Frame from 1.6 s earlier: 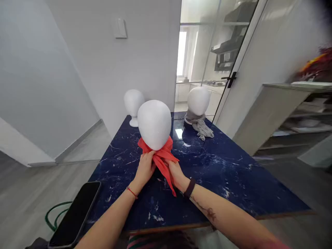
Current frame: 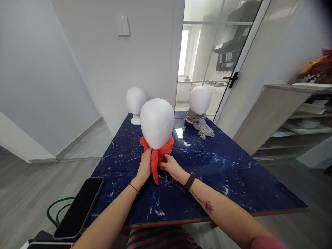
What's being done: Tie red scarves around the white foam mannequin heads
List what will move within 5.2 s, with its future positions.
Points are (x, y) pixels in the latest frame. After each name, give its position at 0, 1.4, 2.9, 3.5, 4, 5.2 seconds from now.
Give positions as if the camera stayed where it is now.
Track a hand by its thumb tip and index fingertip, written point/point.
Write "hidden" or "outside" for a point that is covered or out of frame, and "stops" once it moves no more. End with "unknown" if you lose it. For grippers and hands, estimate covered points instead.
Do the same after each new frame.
left hand: (154, 156)/(157, 150) (155, 156)/(156, 150) (153, 157)/(156, 149) (154, 158)/(155, 149) (158, 160)/(151, 158) (148, 163)/(146, 160)
right hand: (156, 164)/(158, 159) (159, 165)/(159, 165) (161, 166)/(161, 173) (159, 156)/(156, 157) (158, 158)/(157, 151) (171, 145)/(167, 142)

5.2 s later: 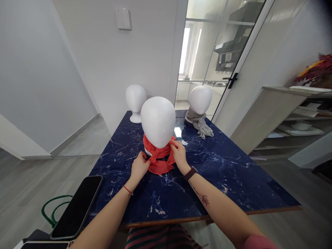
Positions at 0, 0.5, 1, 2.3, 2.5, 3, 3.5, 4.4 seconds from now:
white foam mannequin head: (158, 122) (158, 122) (158, 122) (158, 122) (158, 122) (158, 124) (157, 123) (189, 118)
coral red scarf: (159, 155) (160, 154) (158, 154) (156, 157) (156, 158) (157, 158) (158, 156) (184, 153)
left hand: (147, 161)/(146, 159) (158, 159)/(156, 159) (151, 152)/(152, 160) (148, 153)/(147, 150) (145, 153)/(140, 141) (148, 148)/(151, 148) (145, 143)/(144, 140) (175, 142)/(171, 132)
right hand: (171, 144)/(167, 141) (166, 151)/(165, 149) (156, 162)/(160, 158) (160, 174)/(165, 178) (173, 156)/(174, 148) (162, 157)/(170, 138) (160, 154)/(173, 134) (180, 148)/(188, 133)

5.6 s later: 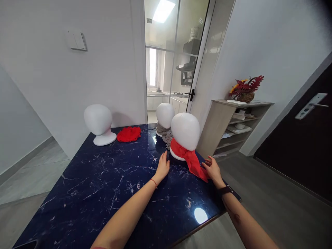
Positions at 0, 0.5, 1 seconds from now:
left hand: (168, 161)/(168, 151) (135, 172)/(139, 171) (132, 176)/(135, 177)
right hand: (202, 161)/(207, 156) (139, 185)/(135, 185) (136, 180)/(134, 182)

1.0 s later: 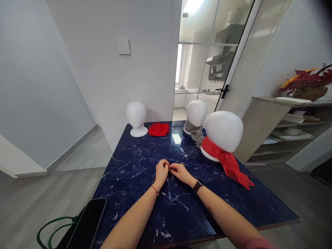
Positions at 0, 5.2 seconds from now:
bright red scarf: (159, 129) (181, 157)
right hand: (170, 170)/(168, 171) (189, 159)/(186, 159)

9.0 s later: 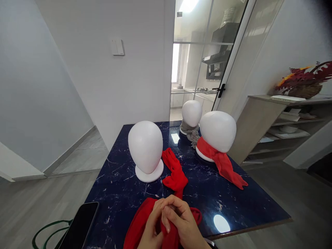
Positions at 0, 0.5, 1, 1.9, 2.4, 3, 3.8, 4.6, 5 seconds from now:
bright red scarf: (172, 201) (158, 220) (169, 193) (170, 192) (170, 221) (173, 190) (177, 169) (166, 137) (156, 130)
right hand: (164, 208)/(159, 211) outside/(152, 218) (208, 170)/(208, 172) (178, 187)/(178, 188) outside/(167, 227) (219, 130)/(212, 128) unknown

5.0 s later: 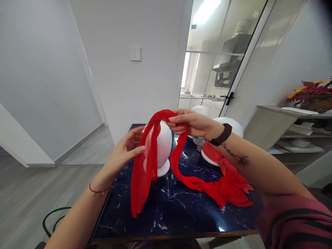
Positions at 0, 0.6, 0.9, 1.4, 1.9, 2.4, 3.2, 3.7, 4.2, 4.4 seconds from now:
bright red scarf: (176, 124) (173, 147) (176, 103) (182, 159) (178, 172) (175, 180) (154, 190) (167, 205) (192, 145) (155, 146)
left hand: (150, 149)/(149, 131) (108, 142)/(107, 151) (112, 129)/(111, 129) (138, 150)/(139, 148) (152, 169)/(156, 165) (155, 171)/(159, 165) (160, 174)/(161, 170) (158, 176)/(158, 171) (158, 175)/(159, 168) (158, 175)/(157, 168)
right hand: (168, 122)/(173, 121) (211, 151)/(207, 156) (193, 100)/(190, 104) (181, 138)/(181, 142) (174, 163)/(173, 167) (164, 206)/(165, 202) outside (184, 248)/(169, 243) (200, 132)/(199, 128) (148, 115)/(148, 114)

